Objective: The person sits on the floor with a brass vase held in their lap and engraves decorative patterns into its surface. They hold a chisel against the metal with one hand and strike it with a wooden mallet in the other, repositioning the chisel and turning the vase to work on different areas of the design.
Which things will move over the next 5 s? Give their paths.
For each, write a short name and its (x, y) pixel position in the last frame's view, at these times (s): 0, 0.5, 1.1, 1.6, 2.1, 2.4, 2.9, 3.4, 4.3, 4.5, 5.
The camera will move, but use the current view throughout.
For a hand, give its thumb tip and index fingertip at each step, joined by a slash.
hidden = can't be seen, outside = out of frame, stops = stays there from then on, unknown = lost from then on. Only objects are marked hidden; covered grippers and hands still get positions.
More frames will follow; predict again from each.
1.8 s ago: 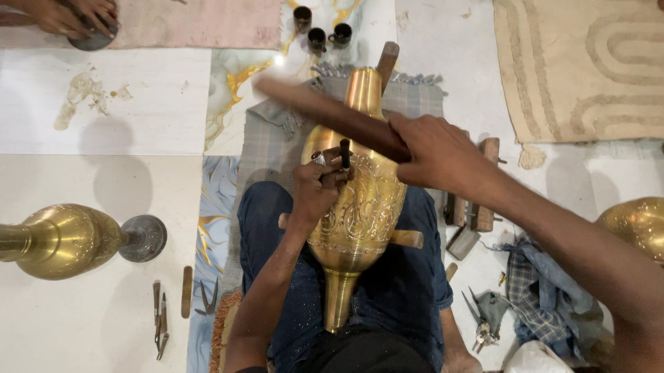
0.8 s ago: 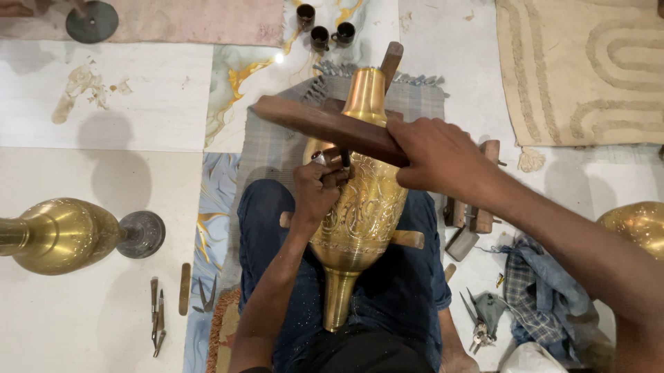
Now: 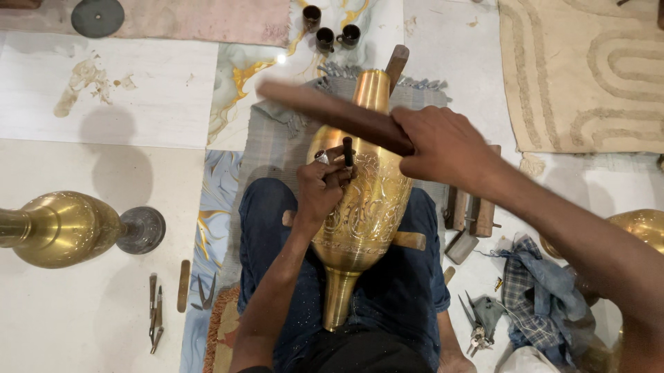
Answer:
wooden mallet stick: (338, 114) (334, 113) (334, 126) (327, 113) (327, 96) (333, 127) (321, 101) (321, 100) (334, 133) (323, 130) (308, 96)
small dark metal chisel: (348, 155) (345, 153) (345, 156) (342, 153) (341, 154) (341, 157) (338, 155) (335, 155) stops
left hand: (340, 167)/(355, 151) (342, 171)/(352, 147) (341, 175)/(352, 146) (343, 171)/(352, 150) (337, 176)/(345, 146) (335, 176)/(346, 148) (338, 171)/(346, 150) (336, 168)/(343, 146) (334, 178)/(338, 153) stops
right hand: (407, 164)/(408, 141) (401, 161)/(401, 140) (400, 161)/(398, 140) (397, 161)/(392, 137) (394, 157)/(396, 135) (394, 164)/(392, 142) (398, 162)/(394, 140) (389, 159)/(390, 137) (390, 168)/(386, 141) (389, 168)/(384, 143) (385, 161)/(379, 134)

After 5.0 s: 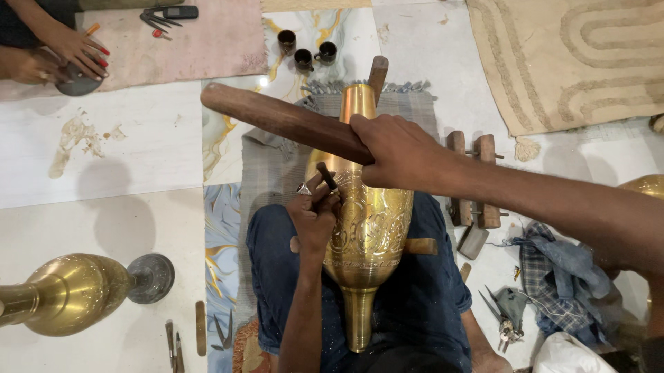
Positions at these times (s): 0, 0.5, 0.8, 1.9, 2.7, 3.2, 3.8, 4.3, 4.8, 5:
wooden mallet stick: (293, 122) (315, 162) (304, 152) (460, 249) (422, 275) (419, 275) (424, 266) (426, 265) (427, 271) (436, 270)
small dark metal chisel: (328, 178) (330, 185) (326, 182) (261, 225) hidden hidden (263, 214) (243, 268) (398, 205) (404, 221)
left hand: (333, 196)/(332, 175) (332, 197)/(331, 175) (331, 197)/(330, 178) (275, 214)/(268, 204) (320, 147)/(345, 149) (309, 142)/(332, 145) (266, 205)/(258, 197) (265, 260)/(258, 253) (375, 221)/(398, 202) (370, 230)/(405, 212)
right hand: (379, 174)/(369, 147) (376, 178)/(368, 152) (377, 178)/(367, 154) (431, 272)/(430, 270) (405, 316)/(388, 301) (393, 315)/(376, 305) (399, 299)/(394, 282) (407, 296)/(400, 287) (407, 306)/(406, 300) (415, 313)/(420, 305)

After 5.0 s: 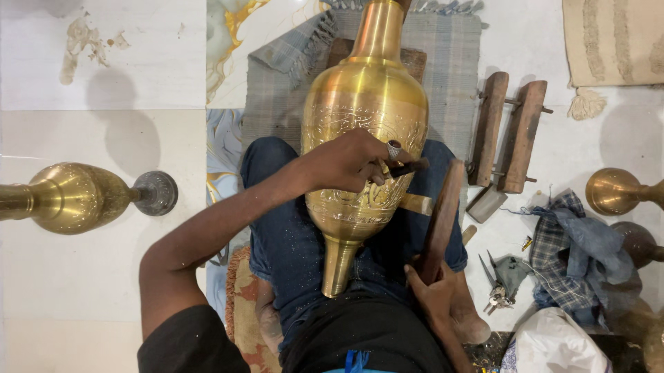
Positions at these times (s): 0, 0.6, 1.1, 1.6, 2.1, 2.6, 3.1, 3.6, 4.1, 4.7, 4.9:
wooden mallet stick: (440, 225) (433, 228) (447, 239) (446, 238) (474, 256) (437, 220) (447, 225) (476, 225) (501, 235) (498, 235) (512, 257)
small dark metal chisel: (406, 169) (407, 200) (407, 202) (407, 203) (407, 202) (405, 201) stops
left hand: (366, 175)/(408, 159) (382, 187)/(405, 191) (381, 189)/(407, 192) (382, 188)/(392, 188) (386, 189)/(409, 195) (387, 190)/(395, 188) (384, 187)/(399, 189) (386, 187)/(406, 192) (387, 186)/(394, 181) (386, 183)/(397, 185) (382, 185)/(406, 190)
right hand: (407, 263)/(415, 256) (410, 263)/(424, 262) (416, 255)/(426, 250) (416, 257)/(426, 252) (423, 251)/(432, 254) (412, 247)/(422, 246) (416, 242)/(430, 240) (423, 241)/(435, 243) (429, 242)/(437, 244) (428, 239)/(439, 241) (434, 236)/(440, 241)

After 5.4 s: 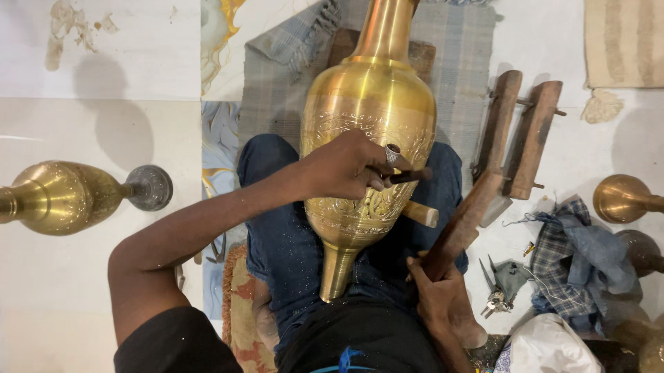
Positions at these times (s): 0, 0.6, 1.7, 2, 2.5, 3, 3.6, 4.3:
wooden mallet stick: (461, 228) (518, 233) (451, 218) (493, 242) (454, 224) (460, 215) (508, 247) (514, 250)
small dark metal chisel: (406, 177) (411, 203) stops
left hand: (374, 185)/(410, 168) (367, 187)/(423, 191) (378, 195)/(406, 197) (379, 195)/(401, 196) (382, 196)/(394, 193) (384, 193)/(398, 193) (385, 194)/(392, 190) (385, 192)/(389, 186)
right hand: (411, 258)/(421, 255) (443, 248)/(455, 245) (430, 247)/(448, 233) (429, 243)/(437, 244) (424, 250)/(438, 240) (421, 247)/(433, 246) (428, 245)/(439, 247) (431, 244)/(441, 245)

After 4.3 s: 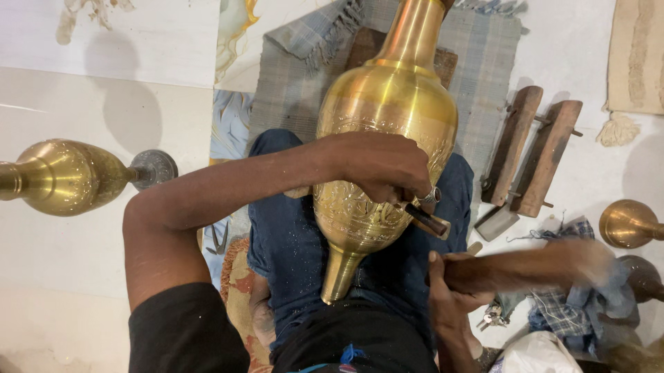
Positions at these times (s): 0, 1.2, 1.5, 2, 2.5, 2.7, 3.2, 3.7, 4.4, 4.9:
wooden mallet stick: (522, 268) (557, 284) (518, 251) (473, 239) (485, 243) (479, 239) (506, 254) (526, 260) (487, 242) (493, 250)
small dark metal chisel: (423, 217) (424, 203) (424, 204) (423, 202) (424, 202) (424, 202) (428, 202) (431, 201) stops
left hand: (398, 200)/(403, 194) (389, 192)/(410, 191) (392, 189)/(408, 190) (397, 187)/(416, 190) (396, 191)/(424, 194) (399, 191)/(405, 186) (399, 190)/(424, 195) (399, 185)/(433, 195) (402, 186)/(431, 191) (402, 186)/(428, 189)
right hand: (437, 254)/(448, 256) (462, 264)/(483, 266) (455, 262)/(465, 266) (458, 267)/(470, 272) (464, 260)/(477, 269) (461, 261)/(471, 267) (457, 262)/(469, 267) (458, 258)/(470, 260) (453, 258)/(466, 257) (458, 256)/(463, 261)

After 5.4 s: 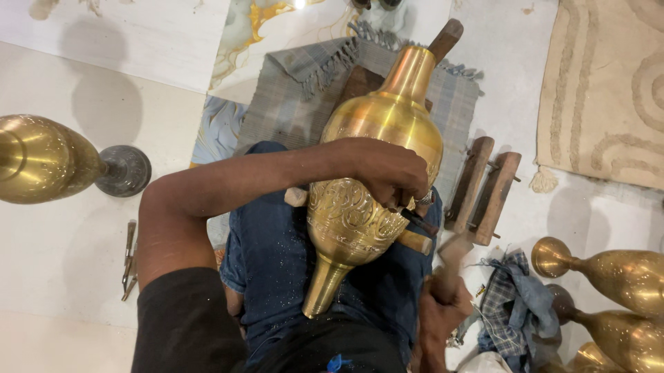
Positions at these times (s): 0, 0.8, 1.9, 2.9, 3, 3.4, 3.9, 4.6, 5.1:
wooden mallet stick: (450, 269) (448, 270) (450, 259) (419, 251) (424, 246) (449, 253) (478, 274) (436, 244) (436, 239)
small dark metal chisel: (417, 220) (416, 217) (424, 204) (408, 193) (409, 196) (409, 203) stops
left hand: (392, 205)/(417, 213) (389, 199)/(418, 212) (400, 196)/(423, 201) (378, 186)/(419, 184) (378, 188)/(421, 187) (383, 192)/(416, 196) stops
right hand: (427, 278)/(437, 281) (426, 276)/(437, 285) (421, 283)/(428, 280) (390, 286)/(401, 282) (396, 282)/(409, 279) (420, 280)/(434, 278) (422, 280)/(431, 279) (414, 277)/(425, 275) (421, 280)/(432, 278)

